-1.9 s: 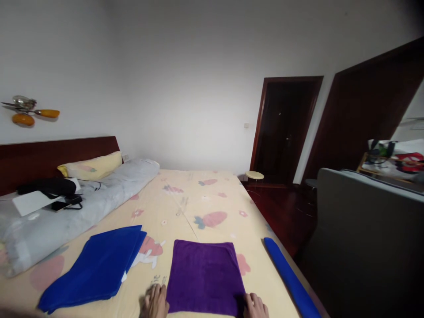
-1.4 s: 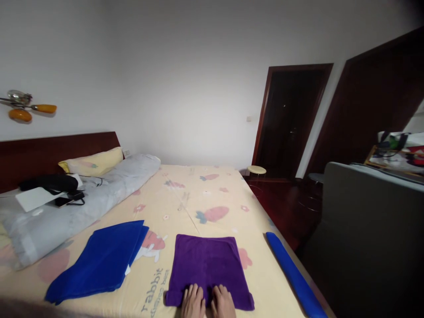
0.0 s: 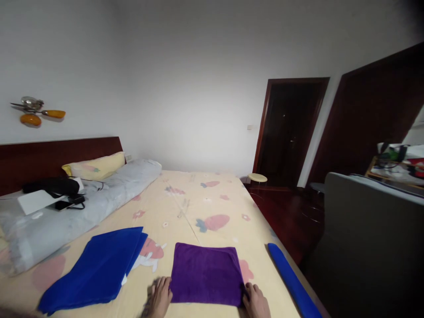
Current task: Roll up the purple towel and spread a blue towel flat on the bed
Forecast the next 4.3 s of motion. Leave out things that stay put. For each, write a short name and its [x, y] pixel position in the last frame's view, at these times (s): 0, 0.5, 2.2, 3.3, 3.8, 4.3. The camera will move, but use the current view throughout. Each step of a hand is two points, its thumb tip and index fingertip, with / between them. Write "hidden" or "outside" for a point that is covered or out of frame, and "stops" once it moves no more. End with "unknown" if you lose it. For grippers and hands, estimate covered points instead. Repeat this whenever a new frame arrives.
purple towel: [207, 275] [207, 274] [206, 290] [206, 289] [206, 288] [203, 302]
left hand: [164, 292]/[171, 281] [201, 301]/[205, 287] [160, 302]/[166, 296] [171, 308]/[177, 300] [162, 312]/[175, 297] [161, 308]/[169, 298]
right hand: [248, 293]/[244, 288] [212, 303]/[208, 288] unknown

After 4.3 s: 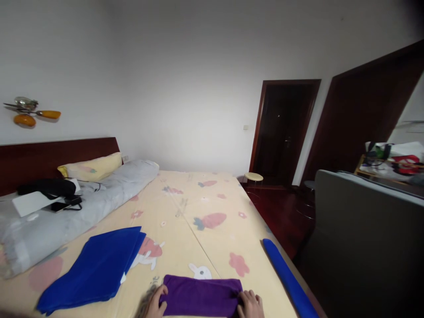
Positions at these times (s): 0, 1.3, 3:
left hand: [160, 303]/[168, 294] [168, 300]/[171, 286] [196, 292]/[200, 276]
right hand: [242, 305]/[237, 301] [238, 298]/[234, 291] [206, 293]/[199, 277]

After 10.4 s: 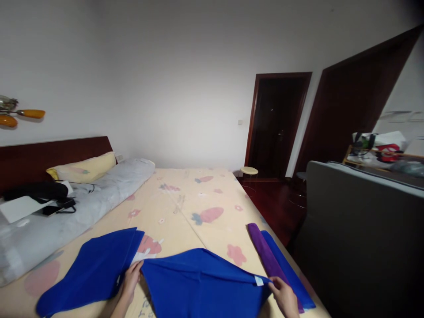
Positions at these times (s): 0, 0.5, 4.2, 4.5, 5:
blue towel: [202, 285] [203, 275] [198, 278] stops
left hand: [145, 259]/[145, 265] [144, 232]/[142, 235] [131, 305]/[133, 299] [176, 282]/[175, 267] [138, 299]/[134, 282]
right hand: [269, 281]/[268, 282] [268, 238]/[266, 237] [259, 309]/[258, 300] [227, 286]/[227, 274] outside/[259, 301]

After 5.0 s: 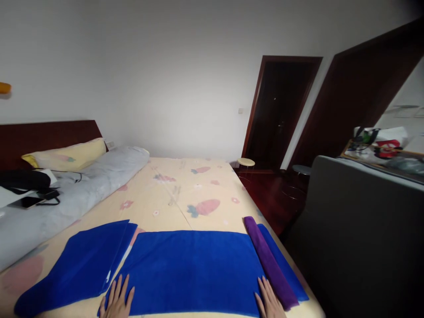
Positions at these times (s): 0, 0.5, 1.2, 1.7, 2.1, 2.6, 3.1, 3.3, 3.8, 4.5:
blue towel: [193, 271] [194, 269] [192, 268] [192, 259] [193, 259] [191, 255] [194, 251] [194, 250] [195, 251] [193, 247]
left hand: [131, 292]/[126, 276] [180, 279]/[188, 260] [140, 278]/[143, 263] [172, 257]/[173, 245] [153, 248]/[153, 239] [156, 240]/[154, 232] [184, 244]/[184, 234] [160, 241]/[156, 232] [151, 239]/[142, 232] [172, 245]/[171, 234]
right hand: [256, 309]/[252, 291] [210, 277]/[206, 261] [233, 279]/[234, 266] [207, 261]/[207, 249] [229, 260]/[231, 251] [220, 259]/[222, 248] [207, 244]/[207, 235] [229, 243]/[234, 234] [236, 242]/[245, 235] [217, 246]/[217, 237]

